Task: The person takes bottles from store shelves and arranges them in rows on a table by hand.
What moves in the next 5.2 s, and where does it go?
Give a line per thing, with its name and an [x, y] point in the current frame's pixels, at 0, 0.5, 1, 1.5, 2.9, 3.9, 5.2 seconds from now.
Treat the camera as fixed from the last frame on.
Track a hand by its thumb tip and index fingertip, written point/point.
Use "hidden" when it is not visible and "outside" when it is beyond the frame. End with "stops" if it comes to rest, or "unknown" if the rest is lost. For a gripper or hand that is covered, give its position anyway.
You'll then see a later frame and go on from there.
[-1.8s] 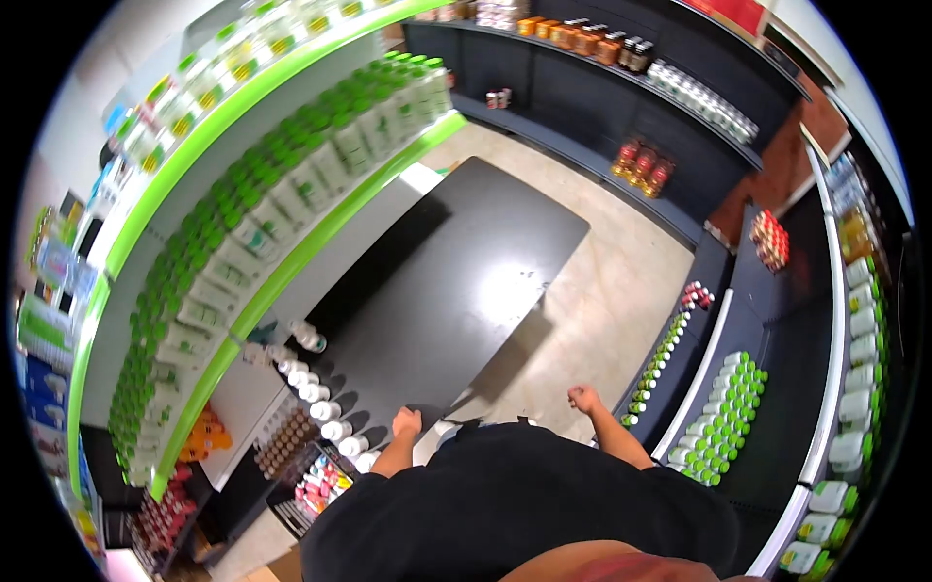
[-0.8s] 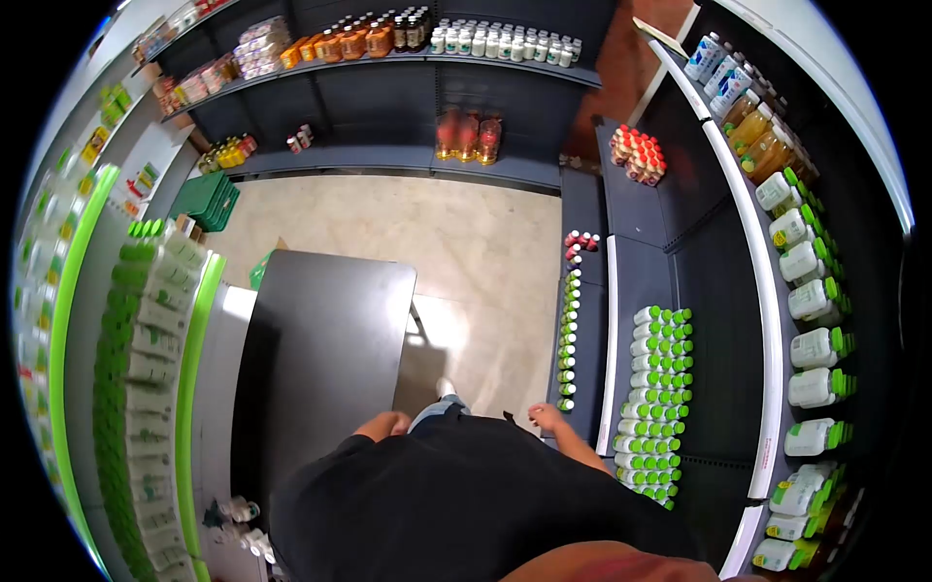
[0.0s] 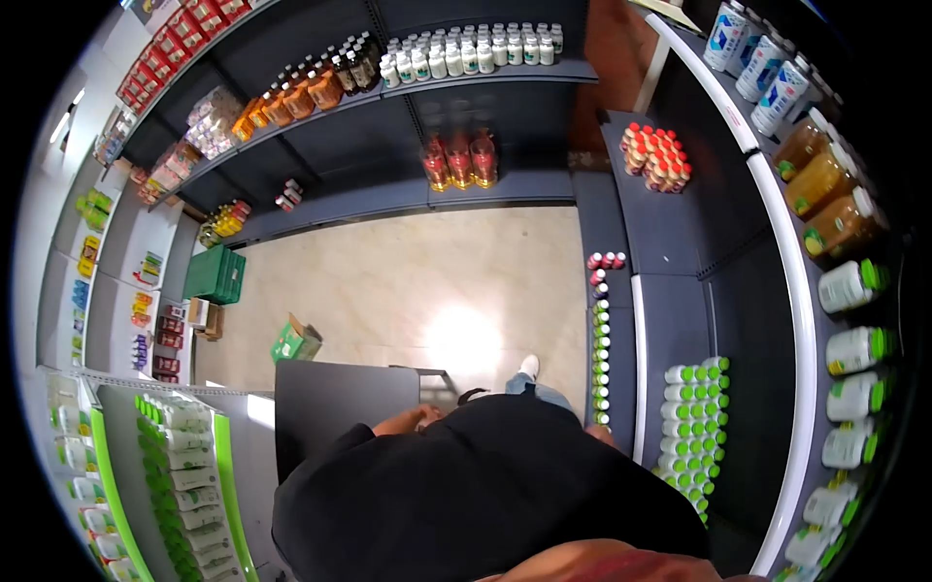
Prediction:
small white drink bottle: [546, 51] [546, 51] [546, 51] [546, 51] [541, 61] [511, 111] [438, 234]
left hand: [444, 423]/[444, 420] [475, 288]/[477, 286] [474, 248]/[473, 252] [523, 153]/[523, 156] [529, 38]/[526, 34] [509, 98]/[501, 97] [429, 229]/[442, 226]
right hand: [582, 426]/[582, 432] [577, 271]/[575, 273] [615, 268]/[615, 275] [566, 137]/[565, 136] [531, 49]/[535, 44] [509, 103]/[502, 95] [431, 208]/[431, 221]

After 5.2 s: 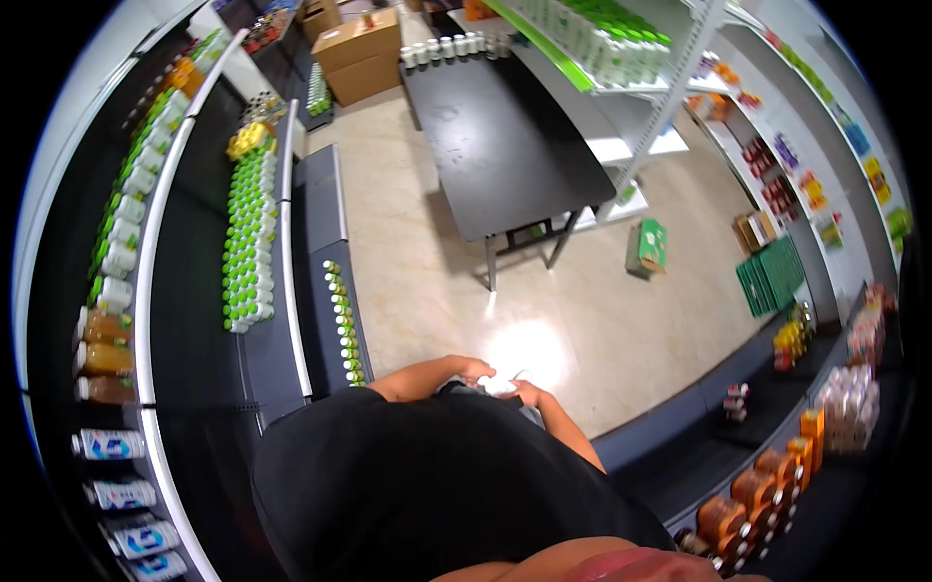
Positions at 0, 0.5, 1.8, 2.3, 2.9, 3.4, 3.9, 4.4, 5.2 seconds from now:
small white drink bottle: [497, 384] [484, 365] [408, 247] [379, 200] [373, 155] [388, 104] [410, 93] [448, 50] [477, 43]
left hand: [495, 376]/[486, 386] [474, 356]/[465, 368] [389, 238]/[389, 253] [363, 189]/[363, 203] [358, 144]/[358, 155] [376, 94]/[374, 106] [403, 81]/[397, 89] [440, 43]/[439, 48] [473, 39]/[475, 36]
right hand: [500, 399]/[501, 390] [487, 375]/[488, 367] [402, 239]/[409, 242] [370, 186]/[380, 195] [365, 143]/[373, 149] [388, 91]/[391, 98] [415, 83]/[415, 90] [444, 43]/[447, 49] [378, 141]/[378, 146]

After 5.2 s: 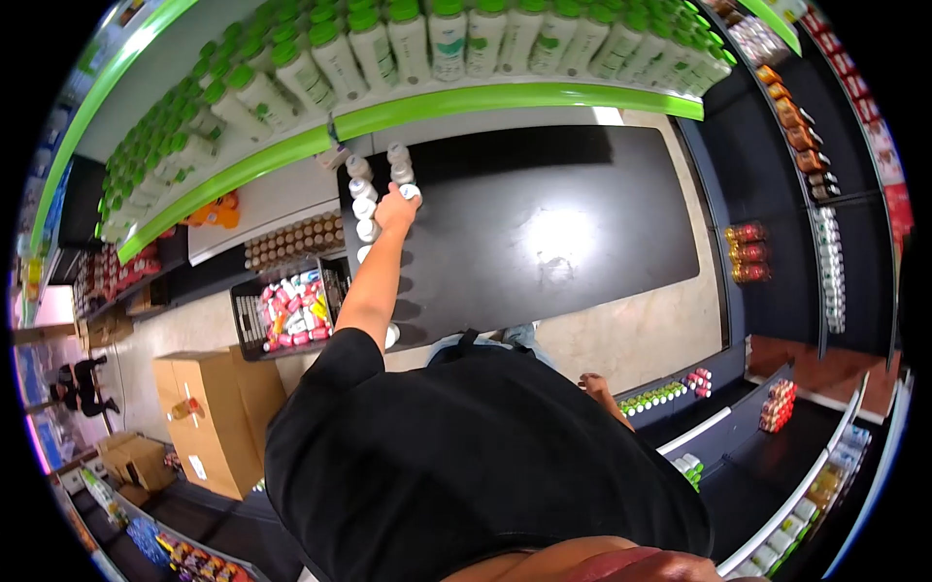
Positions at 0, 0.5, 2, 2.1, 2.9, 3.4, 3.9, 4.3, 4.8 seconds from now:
left hand: [418, 198]/[395, 192] [490, 315]/[484, 314] [656, 290]/[644, 289] [673, 290]/[662, 288] [751, 308]/[747, 308] [756, 312]/[751, 313] [786, 333]/[782, 331] [816, 338]/[816, 338] [842, 325]/[847, 318]
right hand: [580, 373]/[576, 373] [571, 339]/[570, 339] [674, 386]/[669, 386] [689, 383]/[685, 382] [729, 386]/[724, 385] [739, 369]/[736, 367] [784, 384]/[781, 383] [787, 362]/[785, 361] [790, 374]/[788, 372]

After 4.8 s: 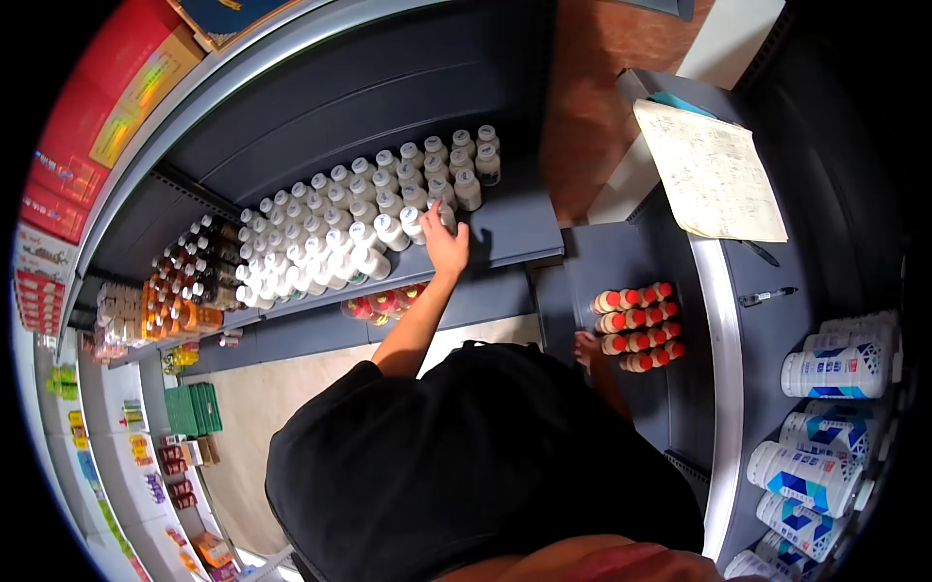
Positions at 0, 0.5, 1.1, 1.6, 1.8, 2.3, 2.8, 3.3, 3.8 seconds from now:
small white drink bottle: [443, 217] [453, 214] [490, 225] [494, 231] [493, 232] [492, 239] [490, 243] [489, 247] [484, 292]
left hand: [462, 225]/[439, 201] [464, 226]/[440, 196] [479, 239]/[476, 211] [478, 242]/[481, 211] [479, 243]/[482, 212] [475, 252]/[478, 219] [473, 260]/[474, 226] [479, 277]/[473, 242] [474, 325]/[462, 292]
right hand: [578, 334]/[573, 334] [553, 361]/[551, 362] [515, 228]/[517, 216] [490, 235]/[494, 219] [491, 234]/[495, 221] [492, 243]/[497, 230] [491, 248]/[496, 233] [492, 253]/[496, 237] [477, 298]/[473, 287]

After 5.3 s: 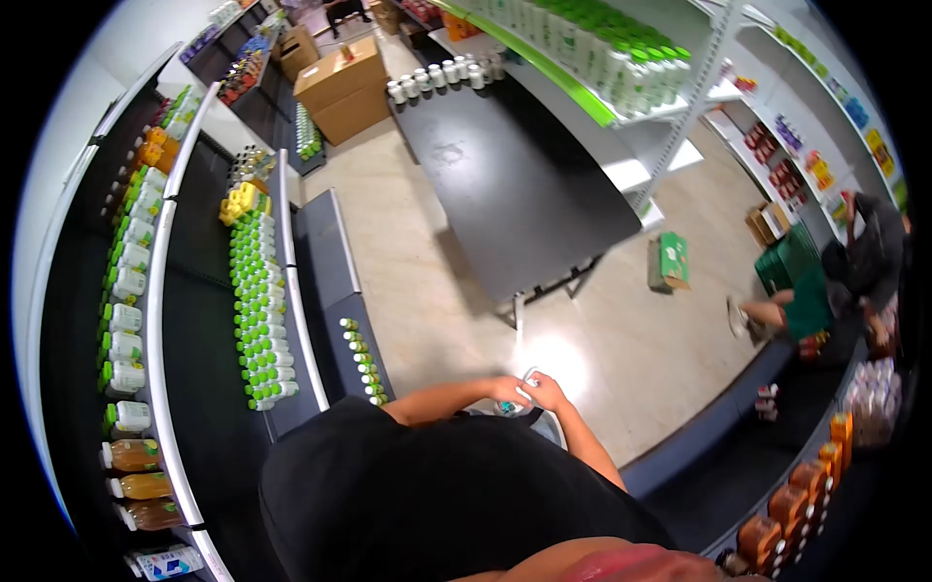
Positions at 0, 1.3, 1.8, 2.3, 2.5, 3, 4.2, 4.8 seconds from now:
small white drink bottle: [524, 390] [381, 225] [387, 163] [420, 104] [435, 87] [456, 77] stops
left hand: [526, 408]/[526, 398] [377, 221]/[384, 218] [381, 165]/[387, 157] [412, 104]/[420, 97] [428, 86]/[434, 79] [453, 75]/[456, 67] [441, 106]/[444, 97] [441, 109]/[445, 100]
right hand: [518, 384]/[528, 386] [374, 219]/[387, 220] [380, 150]/[390, 152] [413, 93]/[422, 93] [427, 78]/[436, 77] [438, 135]/[438, 140] [483, 162]/[497, 162] [484, 165]/[498, 164]

